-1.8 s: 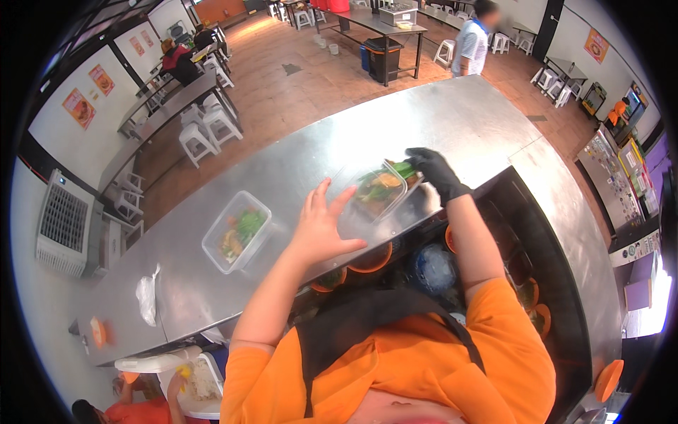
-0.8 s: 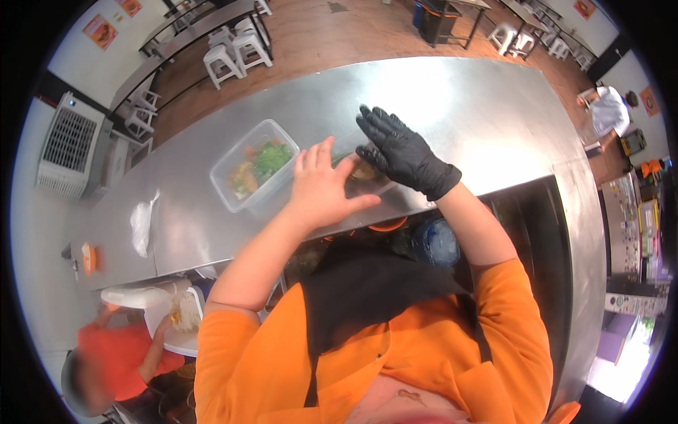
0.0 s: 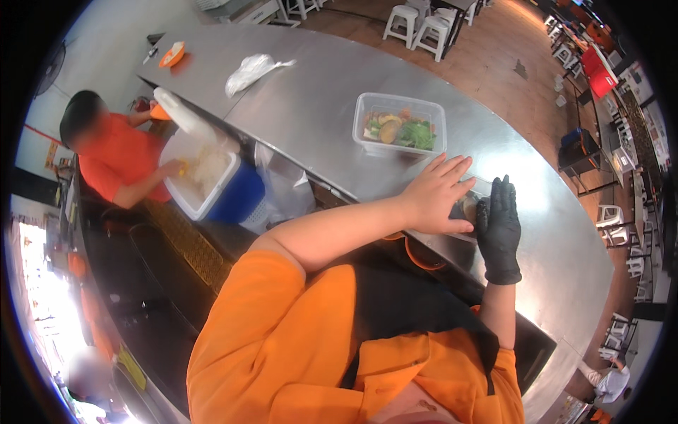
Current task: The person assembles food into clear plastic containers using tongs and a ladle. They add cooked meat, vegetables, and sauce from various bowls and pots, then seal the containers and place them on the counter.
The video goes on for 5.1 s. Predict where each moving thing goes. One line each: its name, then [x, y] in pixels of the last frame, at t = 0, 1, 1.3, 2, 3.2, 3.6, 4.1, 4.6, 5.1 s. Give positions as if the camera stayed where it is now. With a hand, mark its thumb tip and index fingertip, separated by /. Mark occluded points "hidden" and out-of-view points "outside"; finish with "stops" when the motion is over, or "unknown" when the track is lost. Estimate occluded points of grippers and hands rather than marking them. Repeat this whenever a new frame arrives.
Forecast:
clear lidded food container: [469, 210] [439, 203] stops
left hand: [468, 228]/[475, 177] [266, 158]/[270, 158] [273, 159]/[273, 156] [269, 143]/[277, 143] [283, 165]/[281, 165] [270, 151]/[268, 154] [265, 141]/[267, 138] [258, 148]/[262, 149] [253, 180]/[247, 179]
right hand: [483, 205]/[498, 180] [341, 186]/[322, 157] [347, 190]/[338, 160] [340, 192]/[334, 158] unknown

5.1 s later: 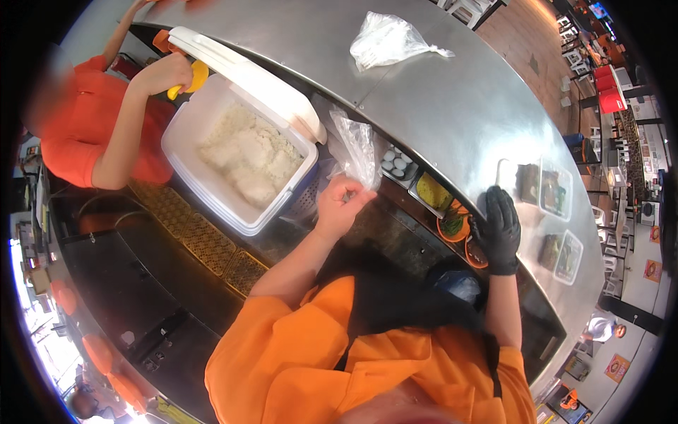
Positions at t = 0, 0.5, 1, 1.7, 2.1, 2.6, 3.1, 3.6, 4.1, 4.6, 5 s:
clear plastic soup bag: [357, 152] [363, 277] [337, 355] outside outside outside outside outside outside outside outside
crumpled clear plastic bag: hidden [376, 230] [399, 305] hidden hidden hidden hidden hidden hidden hidden hidden
orange plastic bowl: hidden hidden hidden [94, 347] [94, 347] [94, 347] [94, 347] [94, 347] [101, 318] [88, 335] [154, 394]
left hand: [368, 195]/[359, 194] [341, 278]/[341, 269] [331, 377]/[335, 364] outside outside outside outside outside outside outside outside
right hand: [475, 219]/[488, 190] [382, 224]/[366, 217] [413, 310]/[402, 305] outside/[264, 416] outside outside outside outside [92, 313]/[86, 308] [74, 329]/[70, 327] [137, 388]/[129, 385]

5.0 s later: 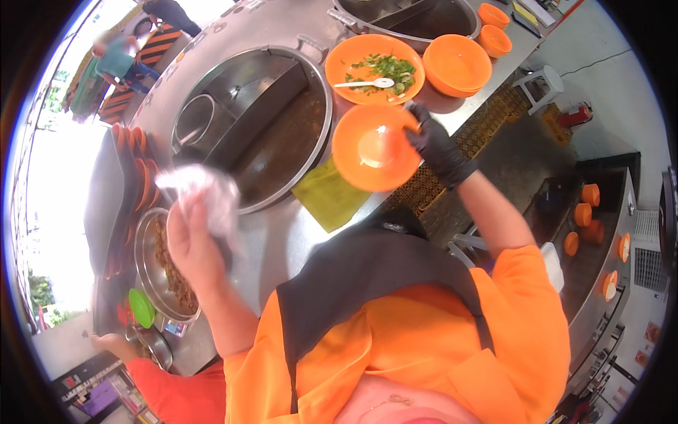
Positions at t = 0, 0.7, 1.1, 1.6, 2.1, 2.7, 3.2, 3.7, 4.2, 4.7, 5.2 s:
clear plastic soup bag: [207, 198] [349, 172] [343, 177] [338, 188] [356, 195] [355, 175] [359, 184] [360, 172] [376, 163] [379, 161] [383, 158]
orange plastic bowl: [376, 146] [350, 185] [350, 185] [350, 185] [350, 185] [356, 188] [358, 189] [354, 175] [374, 171] [379, 167] [382, 163]
long metal ladle: hidden hidden hidden hidden hidden hidden hidden hidden [268, 175] [267, 149] [259, 183]
left hand: [195, 204]/[194, 189] [352, 218]/[358, 211] [313, 199]/[311, 194] [304, 186]/[310, 160] [334, 208]/[333, 191] [323, 177]/[322, 153] [317, 209]/[310, 191] [263, 175]/[255, 162] [257, 162]/[259, 160] [278, 152]/[279, 152] [252, 244]/[263, 214]
right hand: [403, 130]/[404, 109] [372, 182]/[368, 169] [392, 188]/[372, 184] [381, 223]/[354, 193] [380, 188]/[373, 167] [380, 171]/[368, 152] [386, 193]/[382, 158] [387, 178]/[381, 144] [412, 173]/[400, 145] [416, 167]/[402, 148] [422, 152]/[408, 138]

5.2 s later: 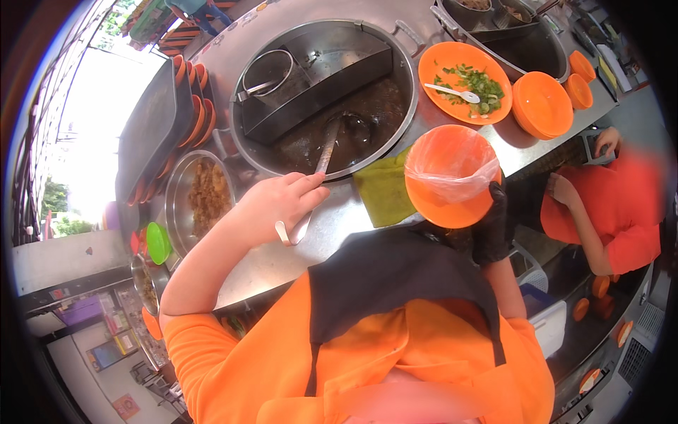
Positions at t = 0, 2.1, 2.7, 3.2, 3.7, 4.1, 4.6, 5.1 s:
clear plastic soup bag: [452, 172] [382, 152] [386, 147] [384, 146] [396, 161] [406, 168] [402, 176] [384, 191]
orange plastic bowl: [452, 177] [383, 159] [388, 154] [385, 153] [397, 166] [408, 175] [401, 183] [385, 197]
long metal ladle: [326, 157] [219, 100] [280, 178] [263, 164] [271, 202] [298, 171] [341, 151] [341, 151]
left hand: [299, 217]/[322, 191] [138, 94]/[165, 75] [221, 273]/[225, 270] [189, 268]/[192, 253] [286, 178]/[294, 169] [321, 160]/[316, 154] [316, 172]/[322, 178] [330, 174]/[338, 182]
right hand: [492, 180]/[481, 160] [427, 137]/[405, 129] [431, 138]/[416, 129] [429, 142]/[418, 132] [446, 153]/[430, 144] [455, 162]/[435, 152] [456, 164]/[428, 153] [427, 168]/[399, 167]

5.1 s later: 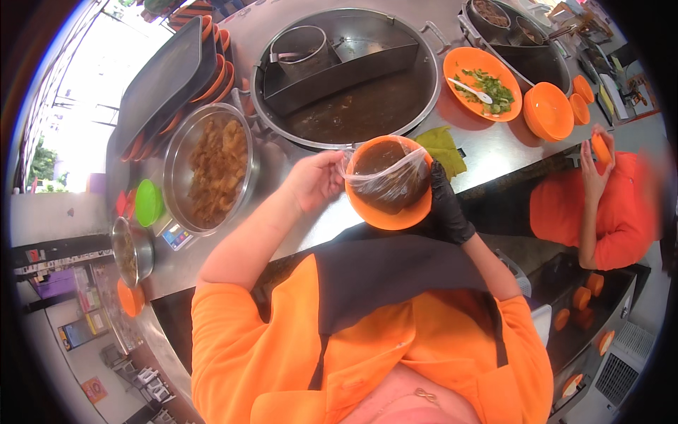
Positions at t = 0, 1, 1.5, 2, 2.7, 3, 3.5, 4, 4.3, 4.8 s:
clear plastic soup bag: [389, 177] [330, 189] [328, 191] [331, 201] [322, 193] [335, 185] [310, 191] [316, 194] [317, 208] [310, 215]
orange plastic bowl: [390, 183] [323, 201] stops
left hand: [338, 152]/[345, 162] [295, 179]/[295, 176] [272, 206]/[280, 195] [303, 204]/[306, 186] [315, 180]/[321, 176] [336, 201]/[331, 170] [303, 187]/[303, 184] [285, 197]/[287, 178] [296, 208]/[296, 201] [305, 161]/[312, 156]
right hand: [435, 161]/[407, 156] [350, 175]/[352, 156] [366, 164]/[360, 156] [348, 183]/[340, 175] [316, 220]/[312, 168] [313, 198]/[311, 170] [300, 202]/[295, 188] [310, 197]/[307, 184] [319, 203]/[311, 193] [322, 213]/[314, 203]

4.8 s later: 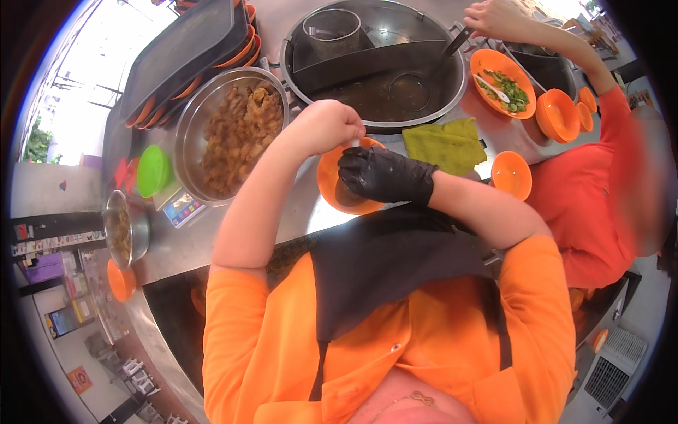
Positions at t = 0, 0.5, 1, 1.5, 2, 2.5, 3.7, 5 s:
clear plastic soup bag: [350, 187] [347, 178] [349, 183] [355, 182] [357, 159] hidden [456, 418] outside
left hand: [355, 126]/[358, 124] [378, 170]/[394, 171] [381, 159]/[393, 157] [336, 179]/[339, 189] [333, 160]/[331, 155] [327, 153]/[337, 139] [474, 390]/[475, 392] [426, 381]/[430, 380]
right hand: [360, 187]/[351, 176] [350, 166]/[356, 163] [354, 164]/[358, 162] [350, 166]/[343, 166] [339, 192]/[335, 161] [318, 165]/[326, 143] outside [407, 411]/[413, 404]

